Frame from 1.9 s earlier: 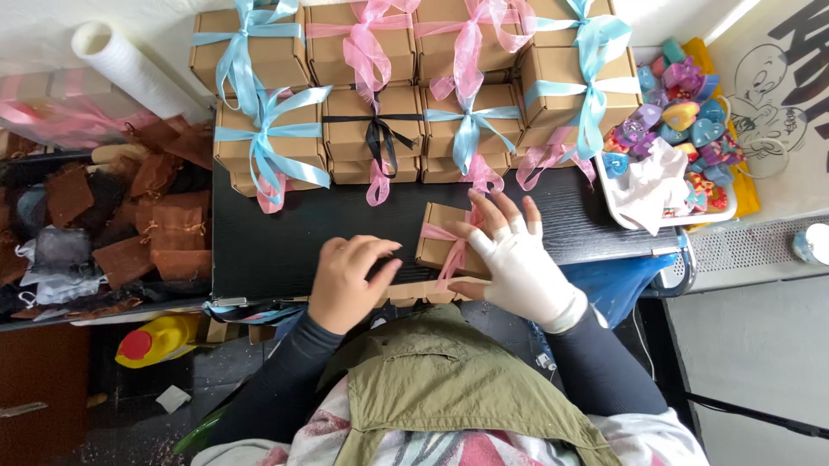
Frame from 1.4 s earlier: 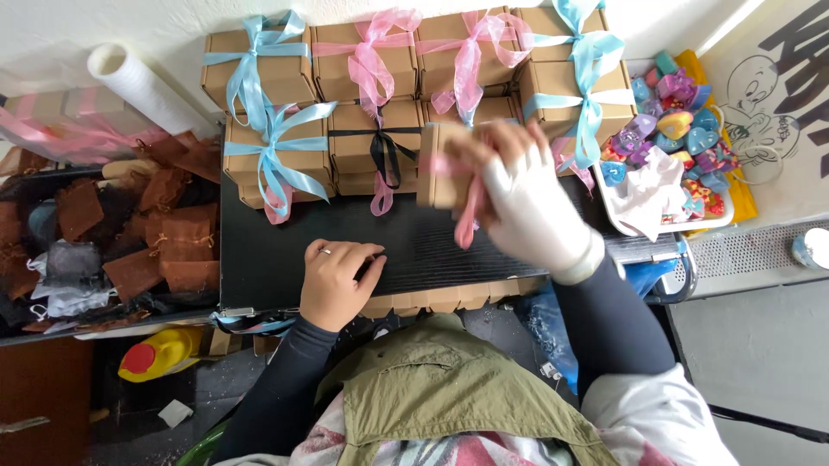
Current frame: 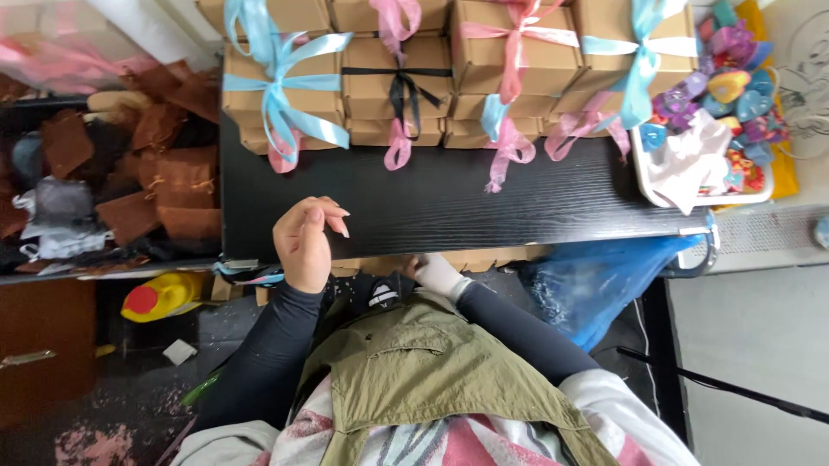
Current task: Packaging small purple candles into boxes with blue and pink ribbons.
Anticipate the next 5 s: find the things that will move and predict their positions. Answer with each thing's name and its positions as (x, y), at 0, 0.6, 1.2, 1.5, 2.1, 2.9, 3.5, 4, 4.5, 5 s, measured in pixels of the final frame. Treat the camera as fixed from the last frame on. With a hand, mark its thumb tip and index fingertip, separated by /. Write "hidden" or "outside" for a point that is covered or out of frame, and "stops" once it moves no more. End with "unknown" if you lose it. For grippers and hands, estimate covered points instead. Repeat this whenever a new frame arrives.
small cardboard box with hinged lid: hidden hidden (458, 280) (466, 283) (461, 171) (487, 177) stops
blue plastic bag: (596, 287) (596, 287) (596, 287) (596, 287) (597, 272) (593, 273) (587, 271) (596, 270) (590, 275) (586, 276)
bunch of dark blue and white shredded paper: hidden hidden hidden hidden hidden hidden hidden (517, 274) (538, 274) (571, 272)
left hand: (317, 208)/(341, 217) (356, 210)/(366, 218) (436, 325)/(435, 306) (437, 289)/(454, 273) (418, 165)/(433, 155) (512, 313)/(520, 293) (503, 286)/(516, 260) (513, 299)/(514, 257) (508, 290)/(494, 277) (513, 295)/(514, 253)
right hand: (406, 268)/(397, 262) (411, 230)/(406, 227) (494, 260)/(480, 268) (541, 266)/(499, 278) (585, 255)/(642, 256) (557, 243)/(539, 244) (498, 305)/(494, 295) (515, 281)/(525, 272) (555, 283)/(558, 269) (610, 271)/(607, 255)

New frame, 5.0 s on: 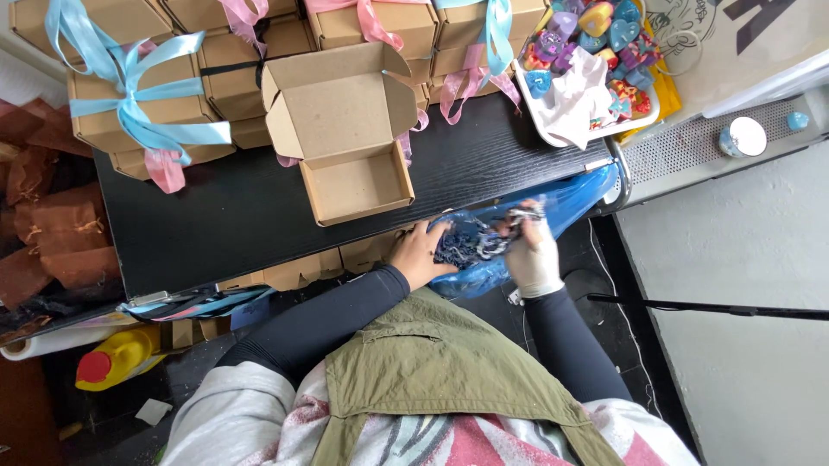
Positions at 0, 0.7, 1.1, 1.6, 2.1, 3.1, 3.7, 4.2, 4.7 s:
bunch of dark blue and white shredded paper: (499, 233) (478, 253) (528, 227) (497, 242) (671, 234) (410, 247) (386, 259) (378, 263) (379, 224)
left hand: (455, 270)/(448, 228) (444, 259)/(448, 254) (440, 259)/(443, 260) (442, 260)/(448, 255) (434, 262)/(436, 257) (404, 207)/(438, 212) (370, 214)/(411, 208) (343, 203)/(400, 185) (332, 191)/(361, 207)
right hand: (532, 223)/(529, 208) (479, 258)/(484, 239) (541, 233)/(525, 216) (522, 210)/(511, 231) (746, 223)/(686, 235) (424, 253)/(390, 224) (379, 231)/(361, 224) (365, 301)/(385, 290) (393, 235)/(383, 231)

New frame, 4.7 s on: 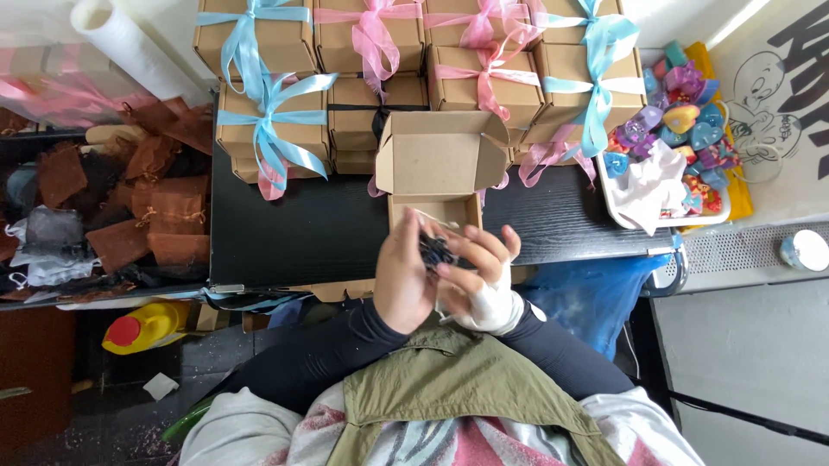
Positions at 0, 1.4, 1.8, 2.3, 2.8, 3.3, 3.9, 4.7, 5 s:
bunch of dark blue and white shredded paper: (438, 251) (426, 220) (432, 216) (430, 216) (425, 216) stops
white wiping cloth: (650, 186) (650, 186) (650, 186) (650, 186) (650, 186) (650, 186) (650, 186) (650, 186) (647, 169)
left hand: (402, 213)/(424, 232) (419, 270)/(394, 246) (433, 271)/(416, 237) (425, 275)/(413, 232) (422, 268)/(398, 241) (414, 264)/(396, 225) (421, 270)/(395, 238) (410, 256)/(405, 239) (419, 269)/(405, 225)
right hand: (446, 263)/(442, 259) (438, 286)/(440, 238) (435, 272)/(438, 232) (441, 274)/(446, 235) (439, 281)/(441, 234) (445, 278)/(456, 233) (428, 268)/(441, 221) (510, 206)/(524, 209) (630, 191)/(677, 182)

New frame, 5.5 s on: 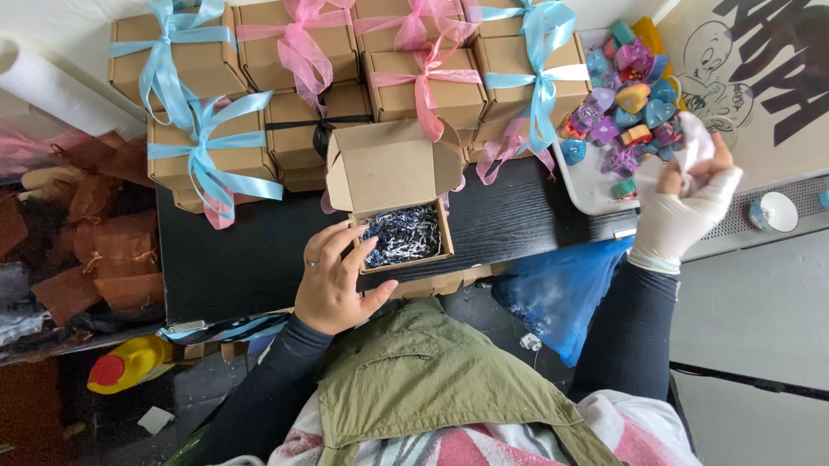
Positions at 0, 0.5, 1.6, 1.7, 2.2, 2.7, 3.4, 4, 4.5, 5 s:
white wiping cloth: (693, 145) (648, 144) (493, 291) (497, 266) (467, 291) (446, 301) (468, 281) (456, 284) (493, 277) (476, 256)
purple butterfly candle: (620, 159) (614, 157) (453, 317) (448, 306) (442, 291) (430, 279) (423, 276) (431, 279) (443, 292) (452, 311)
left hand: (394, 281)/(371, 239) (394, 279)/(379, 241) (446, 343)/(469, 282) (441, 327)/(453, 270) (447, 311)/(440, 255) (448, 301)/(433, 258) (431, 316)/(416, 273) (446, 306)/(422, 276) (444, 311)/(437, 272) (446, 324)/(450, 291)
right hand: (668, 163)/(675, 165) (595, 169)/(623, 145) (490, 348)/(474, 270) (496, 329)/(504, 227) (458, 313)/(458, 276) (451, 294)/(462, 281) (469, 288)/(472, 257) (442, 290)/(457, 283) (500, 280)/(521, 264) (482, 240)/(479, 226)

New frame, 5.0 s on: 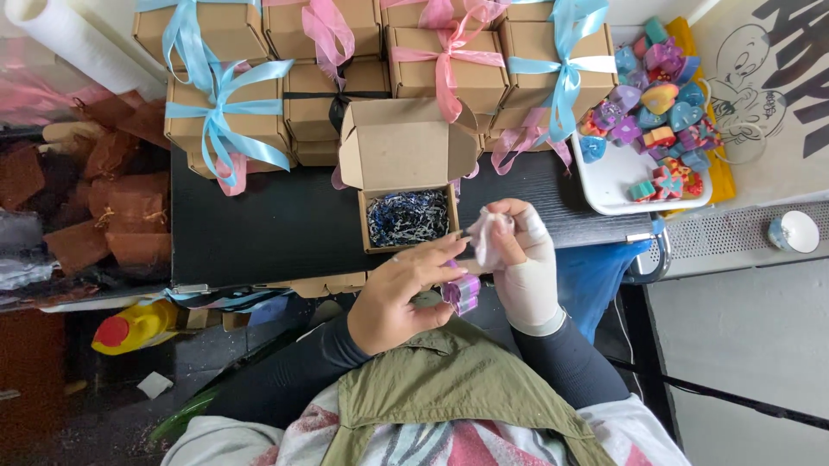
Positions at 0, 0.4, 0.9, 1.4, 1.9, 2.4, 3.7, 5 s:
white wiping cloth: (490, 237) (478, 287) (564, 237) (650, 115) (659, 165) (470, 272) (461, 268) (453, 255)
purple butterfly candle: (460, 290) (461, 288) (361, 225) (341, 220) (328, 215) stops
round purple candle: hidden hidden hidden hidden (631, 154) (452, 318) (444, 300) (432, 272)
left hand: (452, 306)/(458, 271) (448, 296)/(460, 267) (367, 242)/(340, 213) (341, 238)/(332, 211) (334, 236)/(329, 203) (443, 341)/(456, 256) (449, 331)/(446, 286) (409, 284)/(448, 255)
right hand: (495, 224)/(493, 210) (490, 290)/(440, 249) (576, 235)/(547, 234) (613, 122)/(629, 93) (606, 167)/(651, 143) (458, 348)/(444, 302) (480, 257)/(476, 237) (456, 267)/(465, 232)

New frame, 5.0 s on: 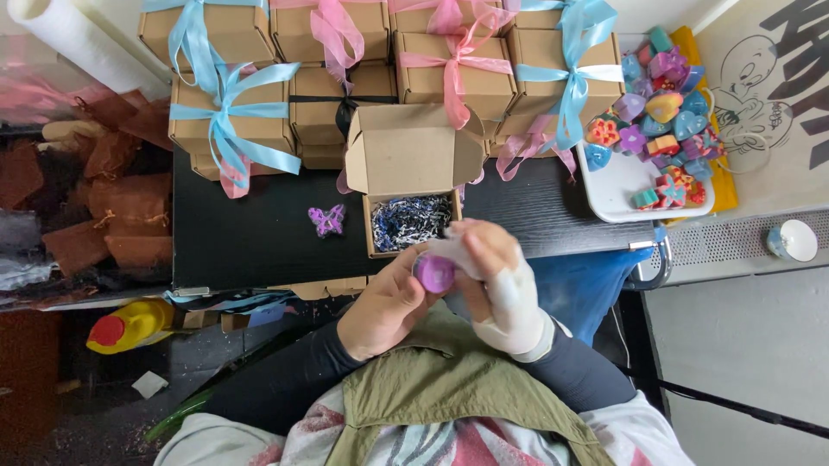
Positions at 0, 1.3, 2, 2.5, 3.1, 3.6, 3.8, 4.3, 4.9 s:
white wiping cloth: (456, 254) (624, 177) stops
round purple candle: (434, 272) (355, 238) (360, 232) stops
black organza pouch: hidden hidden hidden (112, 159) (89, 159) outside outside outside outside
silver-grey organza pouch: hidden (26, 258) (26, 258) (26, 258) (26, 258) (13, 251) (7, 247) outside (15, 226)
left hand: (411, 282)/(450, 255) (372, 255)/(327, 229) (157, 175)/(155, 164) (144, 159)/(137, 149) (121, 148)/(104, 152) outside outside (41, 266)/(9, 253) (62, 236)/(51, 230)
right hand: (458, 266)/(468, 230) (628, 179)/(644, 166) (507, 188)/(505, 189) (499, 185)/(499, 189) (499, 186)/(496, 187) (497, 184)/(495, 187) stops

